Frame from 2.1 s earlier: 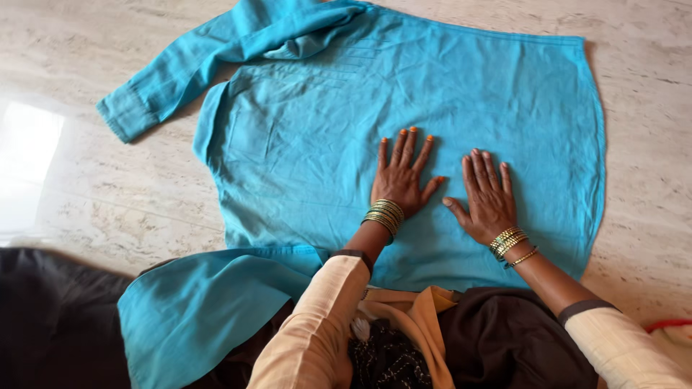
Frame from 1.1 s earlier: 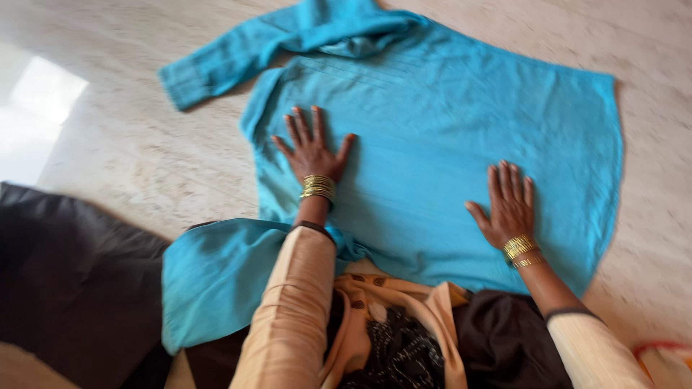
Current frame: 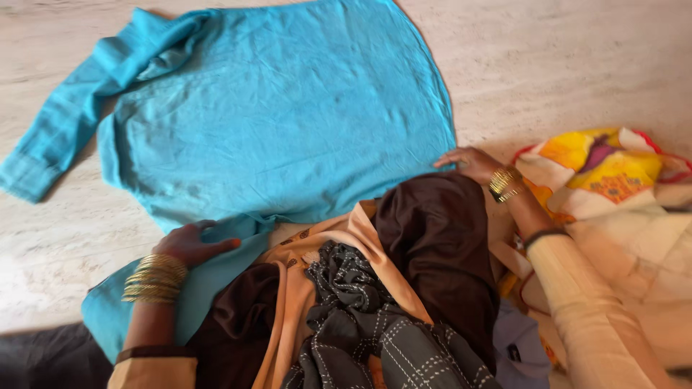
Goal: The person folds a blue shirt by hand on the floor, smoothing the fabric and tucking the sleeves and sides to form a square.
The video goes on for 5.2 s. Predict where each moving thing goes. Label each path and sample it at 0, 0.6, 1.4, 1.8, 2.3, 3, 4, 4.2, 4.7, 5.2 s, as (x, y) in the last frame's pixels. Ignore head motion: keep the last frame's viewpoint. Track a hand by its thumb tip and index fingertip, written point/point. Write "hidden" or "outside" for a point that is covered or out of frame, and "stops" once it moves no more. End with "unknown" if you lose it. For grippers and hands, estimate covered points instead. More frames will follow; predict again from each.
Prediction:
blue long-sleeved shirt: (276, 119) (256, 122) (273, 114) (265, 97) (259, 83) (261, 81) (263, 86) (268, 91) (264, 103) (274, 93)
left hand: (236, 246)/(213, 226) (232, 260)/(197, 226) (200, 248)/(196, 240) (145, 172)/(152, 168) (185, 207)/(144, 182) (145, 114)/(123, 115) (164, 174)/(160, 175) (151, 174)/(148, 181) (158, 184)/(150, 195) (180, 150)/(152, 143)
right hand: (448, 175)/(437, 166) (446, 187)/(438, 166) (461, 171)/(454, 167) (458, 127)/(455, 126) (407, 91)/(412, 89) (403, 90)/(407, 86) (412, 86)/(420, 91) (414, 87)/(423, 88) (414, 91)/(425, 95) (399, 62)/(407, 45)

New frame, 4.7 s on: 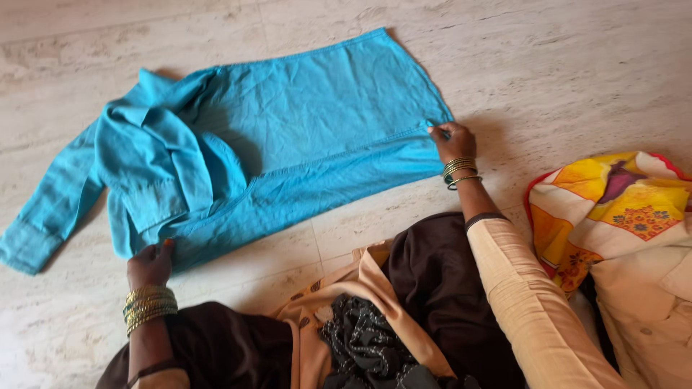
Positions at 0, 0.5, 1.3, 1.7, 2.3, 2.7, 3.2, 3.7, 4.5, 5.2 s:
blue long-sleeved shirt: (276, 151) (287, 147) (265, 134) (272, 133) (270, 152) (261, 149) (255, 149) (260, 143) (265, 137) (274, 146)
left hand: (172, 240)/(163, 251) (194, 209)/(165, 204) (301, 193)/(265, 169) (306, 192)/(273, 168) (239, 212)/(195, 208) (310, 208)/(289, 182) (307, 205)/(285, 178) (309, 199)/(285, 175) (309, 203)/(286, 176) (311, 200)/(281, 179)
right hand: (429, 129)/(439, 132) (414, 107)/(421, 91) (373, 133)/(385, 95) (311, 189)/(303, 154) (313, 197)/(304, 162) (364, 191)/(355, 188) (373, 183)/(370, 184) (347, 170)/(345, 138) (338, 171)/(335, 132) (335, 181)/(336, 139)

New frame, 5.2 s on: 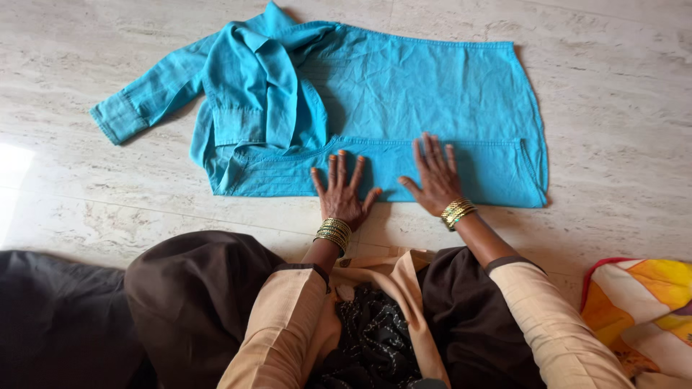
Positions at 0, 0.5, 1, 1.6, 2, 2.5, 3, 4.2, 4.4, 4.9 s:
blue long-sleeved shirt: (362, 119) (344, 122) (342, 116) (352, 108) (349, 111) (311, 112) (364, 126) (374, 135) (377, 134) (384, 131)
left hand: (375, 185)/(355, 153) (356, 179)/(339, 147) (365, 172)/(347, 137) (402, 175)/(388, 137) (379, 176)/(367, 141) (321, 160)/(300, 128) (286, 107)/(264, 97) (347, 195)/(349, 196) (299, 140)/(283, 129) (253, 131)/(251, 129)
right hand: (403, 177)/(421, 138) (372, 202)/(383, 164) (476, 179)/(499, 146) (477, 181)/(498, 145) (421, 182)/(437, 146) (393, 174)/(410, 135) (420, 188)/(447, 153) (461, 200)/(457, 168) (511, 172)/(492, 160) (482, 175)/(503, 149)

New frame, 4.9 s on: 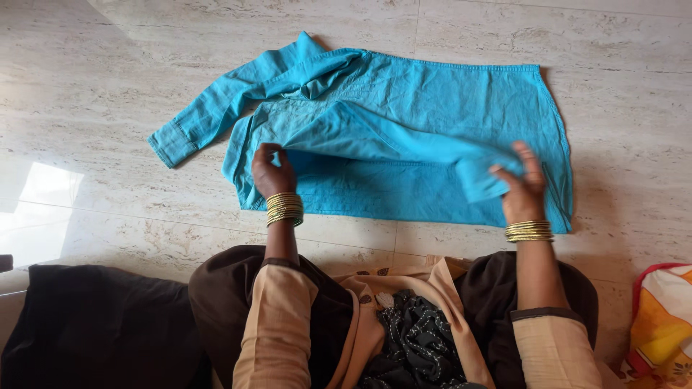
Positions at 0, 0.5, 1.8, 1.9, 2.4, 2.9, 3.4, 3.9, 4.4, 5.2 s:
blue long-sleeved shirt: (395, 140) (393, 141) (394, 136) (396, 138) (387, 132) (378, 131) (377, 133) (371, 137) (374, 143) (365, 140)
left hand: (282, 152)/(279, 151) (270, 199)/(270, 194) (283, 186)/(281, 181) (301, 162)/(291, 163) (346, 156)/(338, 146) (375, 176)/(364, 149) (368, 170)/(349, 142) (382, 182)/(368, 153) (379, 185)/(361, 156) (375, 180)/(365, 152)
right hand: (493, 172)/(513, 146) (539, 172)/(551, 160) (532, 159)/(540, 168) (525, 164)/(537, 167) (464, 163)/(489, 136) (398, 189)/(415, 155) (403, 186)/(427, 153) (445, 163)/(481, 141) (412, 181)/(435, 149) (381, 204)/(394, 167)

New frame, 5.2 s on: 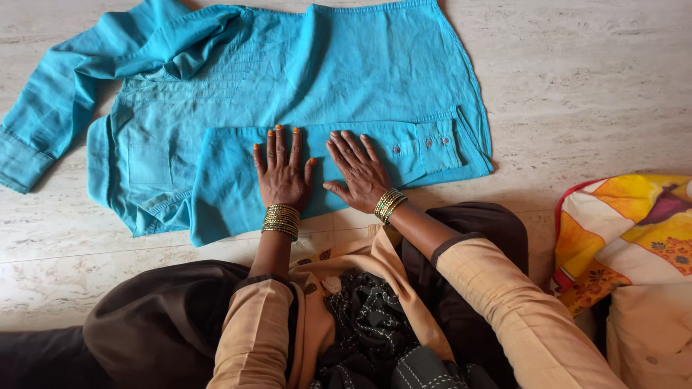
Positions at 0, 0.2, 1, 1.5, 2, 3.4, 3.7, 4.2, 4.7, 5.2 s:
blue long-sleeved shirt: (292, 113) (300, 108) (306, 120) (310, 140) (293, 113) (308, 123) (302, 153) (304, 175) (304, 168) (311, 159)
left hand: (312, 159)/(295, 128) (285, 148)/(261, 120) (300, 167)/(270, 138) (285, 134)/(259, 111) (246, 90)/(212, 64) (171, 65)/(173, 61) (235, 186)/(230, 158) (327, 142)/(310, 111) (326, 137)/(308, 104) (299, 128)/(279, 102)
right hand: (325, 185)/(331, 140) (339, 165)/(353, 121) (355, 156)/(374, 113) (341, 155)/(353, 115) (349, 73)/(373, 35) (434, 34)/(434, 33) (455, 114)/(446, 107) (368, 120)/(378, 84) (373, 117)/(390, 81) (368, 106)/(367, 80)

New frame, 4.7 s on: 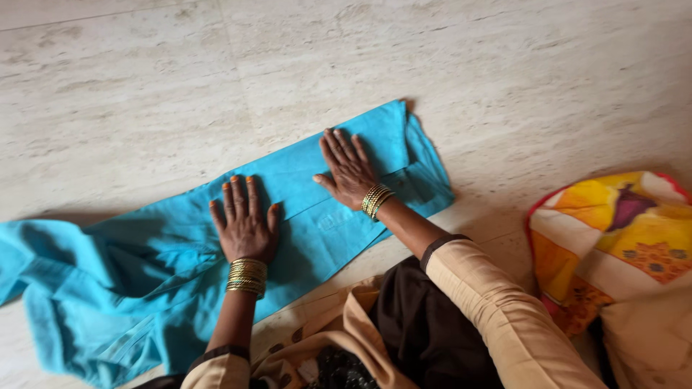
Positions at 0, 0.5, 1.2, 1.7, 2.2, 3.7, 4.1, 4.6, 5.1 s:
blue long-sleeved shirt: (259, 243) (266, 231) (240, 254) (260, 237) (250, 241) (270, 222) (284, 227) (285, 213) (275, 221)
left hand: (276, 206)/(249, 176) (246, 201)/(218, 181) (268, 187)/(247, 179) (265, 177)/(240, 163) (288, 182)/(253, 159) (11, 254)/(11, 263) (267, 169)/(254, 160) (204, 225)/(164, 212) (164, 233)/(160, 229)
right hand: (322, 173)/(332, 133) (313, 164)/(306, 139) (320, 166)/(317, 147) (352, 136)/(352, 119) (357, 132)/(377, 99) (330, 168)/(335, 127) (328, 168)/(331, 131) (349, 165)/(347, 146) (432, 99)/(390, 104)

